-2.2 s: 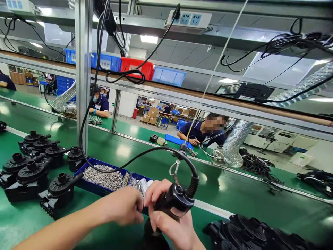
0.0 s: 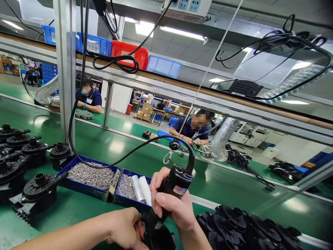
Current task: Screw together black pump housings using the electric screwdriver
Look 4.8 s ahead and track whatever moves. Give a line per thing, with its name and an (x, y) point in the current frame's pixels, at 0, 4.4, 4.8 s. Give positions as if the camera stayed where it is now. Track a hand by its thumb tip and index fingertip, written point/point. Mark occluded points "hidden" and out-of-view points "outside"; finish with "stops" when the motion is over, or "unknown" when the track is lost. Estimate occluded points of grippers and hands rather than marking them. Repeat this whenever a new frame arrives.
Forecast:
black electric screwdriver: (169, 194) hidden (220, 209)
left hand: outside/(142, 245) (124, 192)/(127, 192) (126, 191)/(127, 189)

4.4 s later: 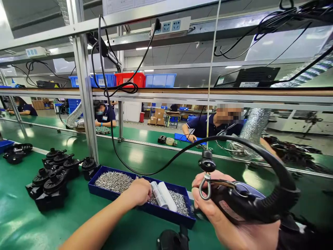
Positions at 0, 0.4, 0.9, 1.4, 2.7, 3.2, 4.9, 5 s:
black electric screwdriver: hidden (221, 200) (206, 196) (203, 200) (174, 196) (172, 199) (166, 202) (169, 199)
black pump housing: (173, 242) (173, 242) (173, 242) (173, 242) (171, 242) (169, 243) (166, 236) (166, 236)
left hand: (146, 199)/(149, 199) (147, 198)/(148, 196) (148, 198)/(149, 198) (150, 249)/(152, 248) outside outside (151, 200)/(153, 205) unknown

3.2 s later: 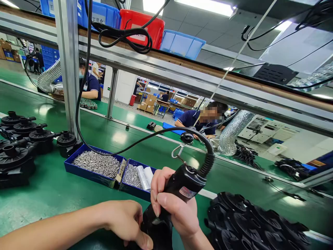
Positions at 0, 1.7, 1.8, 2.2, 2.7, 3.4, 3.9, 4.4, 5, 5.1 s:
black electric screwdriver: (174, 194) (164, 196) (167, 192) (197, 185) (187, 185) (187, 194) (185, 195) (184, 190) (179, 190) (174, 187)
black pump housing: (157, 233) (164, 239) (164, 239) (164, 239) (165, 233) (165, 229) (165, 229) (163, 231) (162, 225) (162, 220)
left hand: outside/(139, 241) (136, 183)/(137, 188) unknown
right hand: (158, 195)/(160, 191) (146, 189)/(148, 186) (148, 181)/(151, 182) (179, 170)/(181, 172) (176, 178)/(175, 175) (186, 205)/(181, 194) (174, 198)/(172, 190) (180, 203)/(176, 193) (165, 195)/(164, 187) (162, 187)/(161, 180)

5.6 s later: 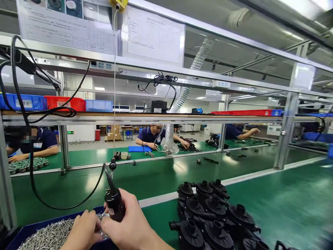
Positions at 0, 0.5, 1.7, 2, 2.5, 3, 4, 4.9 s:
black electric screwdriver: (116, 208) (121, 216) (115, 221) (115, 223) (119, 224) (120, 229) (128, 208) (116, 222)
left hand: (98, 231)/(98, 229) (98, 227)/(102, 234) outside outside outside outside (95, 233)/(98, 232) outside
right hand: (106, 221)/(108, 213) (107, 213)/(112, 208) (108, 227)/(111, 221) (106, 239)/(113, 235) (115, 246)/(126, 237) outside/(108, 242) (116, 206)/(118, 203) (107, 222)/(108, 220)

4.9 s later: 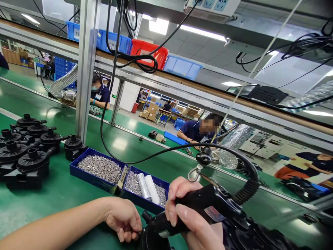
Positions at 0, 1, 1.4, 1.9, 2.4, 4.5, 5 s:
black electric screwdriver: (195, 210) (177, 201) (176, 198) (176, 198) (169, 194) hidden hidden
left hand: (134, 235)/(137, 230) outside/(141, 234) outside/(142, 232) outside/(140, 230) outside/(142, 232) unknown
right hand: (183, 203)/(178, 198) (163, 192)/(166, 190) (163, 189)/(165, 186) (161, 188)/(163, 186) (157, 183)/(155, 181) unknown

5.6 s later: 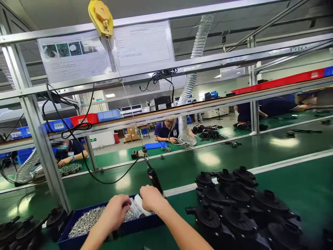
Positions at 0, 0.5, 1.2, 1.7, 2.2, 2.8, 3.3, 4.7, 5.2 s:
curled white label sheet: (138, 206) (132, 208) (134, 208) (136, 205) (133, 206) (132, 209) (131, 210) (133, 207) (134, 209)
left hand: (130, 213)/(133, 213) (129, 216)/(133, 199) (130, 192)/(129, 194) (131, 197)/(130, 192) (128, 191)/(126, 196) (128, 193)/(127, 197) (127, 192)/(127, 196) (128, 193)/(129, 192) (132, 215)/(139, 203)
right hand: (137, 200)/(139, 196) (134, 194)/(130, 192) (133, 194)/(131, 195) (133, 193)/(130, 189) (133, 195)/(133, 179) (133, 191)/(134, 181) (135, 191)/(135, 191) (136, 189)/(134, 173) (141, 183)/(134, 173)

